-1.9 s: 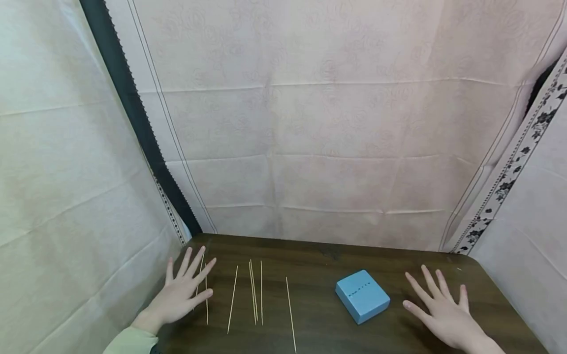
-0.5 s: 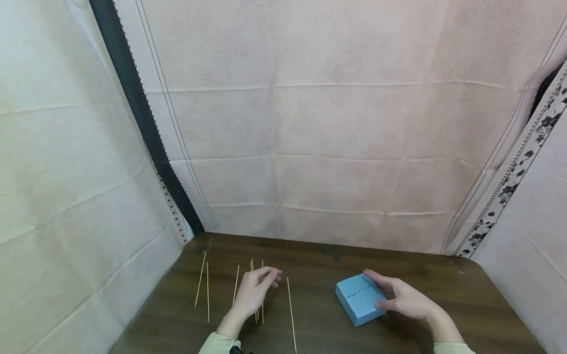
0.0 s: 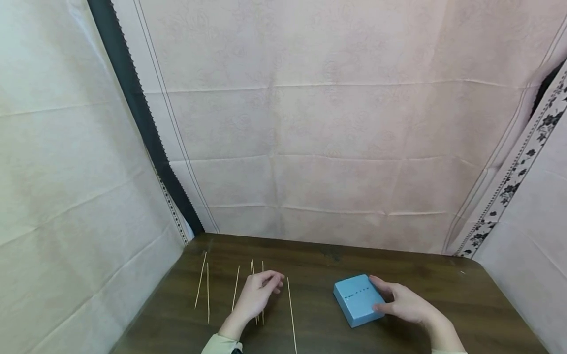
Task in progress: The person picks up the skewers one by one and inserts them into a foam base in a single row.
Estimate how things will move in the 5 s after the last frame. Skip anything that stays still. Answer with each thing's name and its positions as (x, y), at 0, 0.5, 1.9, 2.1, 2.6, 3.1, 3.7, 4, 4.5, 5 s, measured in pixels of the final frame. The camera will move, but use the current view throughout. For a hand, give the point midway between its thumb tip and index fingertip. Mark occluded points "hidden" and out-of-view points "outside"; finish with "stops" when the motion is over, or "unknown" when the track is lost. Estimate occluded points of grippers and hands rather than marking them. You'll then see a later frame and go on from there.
thin wooden skewer: (291, 316) (291, 316) (288, 316) (288, 316) (288, 317) (291, 309) (300, 281) (309, 267) (324, 259) (335, 259)
left hand: (280, 277) (282, 277) (289, 312) (289, 314) (287, 315) (289, 309) (298, 283) (309, 267) (327, 259) (338, 259)

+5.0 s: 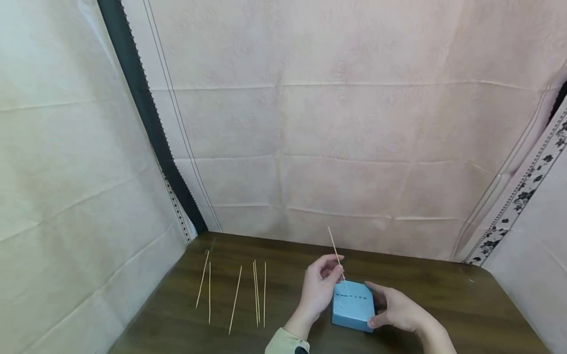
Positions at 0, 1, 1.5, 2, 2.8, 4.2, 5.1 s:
thin wooden skewer: (338, 263) (364, 273) (364, 275) (367, 278) stops
left hand: (342, 263) (366, 274) (366, 276) (368, 280) (370, 281) (367, 287) (366, 289)

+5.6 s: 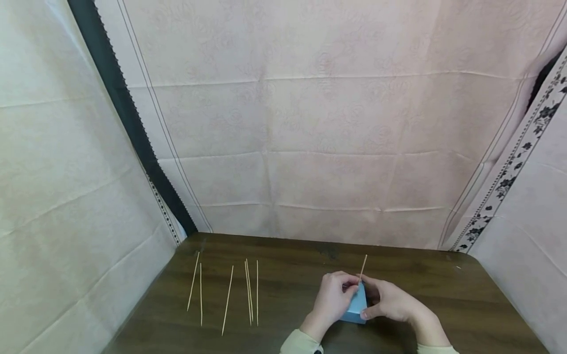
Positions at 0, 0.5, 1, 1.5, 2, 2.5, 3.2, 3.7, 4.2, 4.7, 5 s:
thin wooden skewer: (257, 292) (257, 292) (257, 292) (257, 292) (258, 294) (266, 296) (274, 300) (275, 299) (280, 294) (283, 284) (285, 281)
left hand: (358, 283) (353, 281) (326, 282) (276, 284) (259, 279) (268, 285) (278, 289) (279, 289) (282, 285) (284, 276) (286, 274)

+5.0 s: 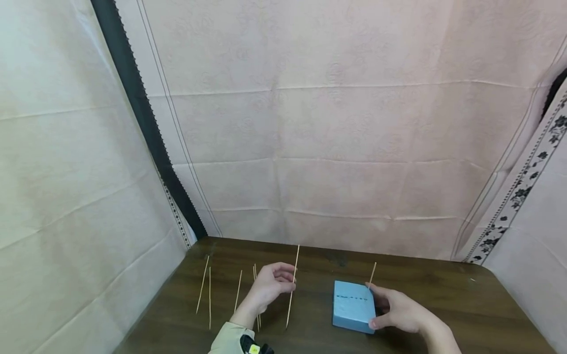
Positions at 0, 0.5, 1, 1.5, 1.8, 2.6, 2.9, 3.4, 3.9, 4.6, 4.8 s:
thin wooden skewer: (293, 285) (301, 280) (315, 275) (327, 270) (337, 265) (350, 266) (351, 267) (357, 270) (359, 273) stops
left hand: (294, 279) (303, 275) (316, 272) (329, 267) (340, 267) (352, 270) (353, 269) (358, 270) (360, 273) stops

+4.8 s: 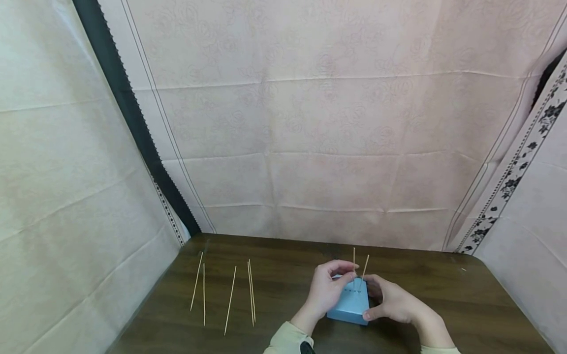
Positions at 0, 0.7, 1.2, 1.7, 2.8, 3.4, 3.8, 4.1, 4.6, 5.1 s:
left hand: (355, 269) (356, 271) (357, 274) (359, 275) (359, 276) (360, 276) (360, 277) (359, 278) (349, 280) (324, 283)

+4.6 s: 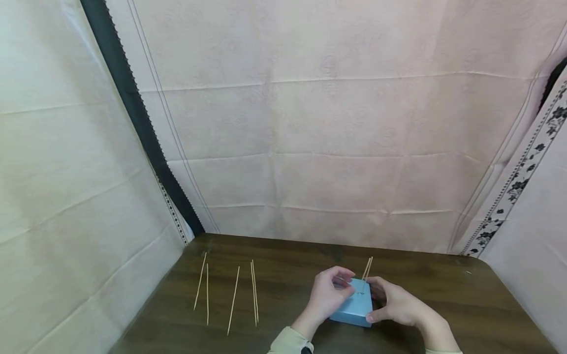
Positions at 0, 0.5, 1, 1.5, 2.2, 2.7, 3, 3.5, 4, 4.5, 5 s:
thin wooden skewer: (255, 291) (255, 291) (255, 291) (256, 295) (258, 295) (263, 298) (272, 303) (281, 305) (280, 301) (281, 292) (292, 279)
left hand: (352, 282) (327, 284) (269, 272) (261, 271) (265, 273) (268, 278) (275, 284) (282, 291) (281, 290) (283, 284) (294, 276)

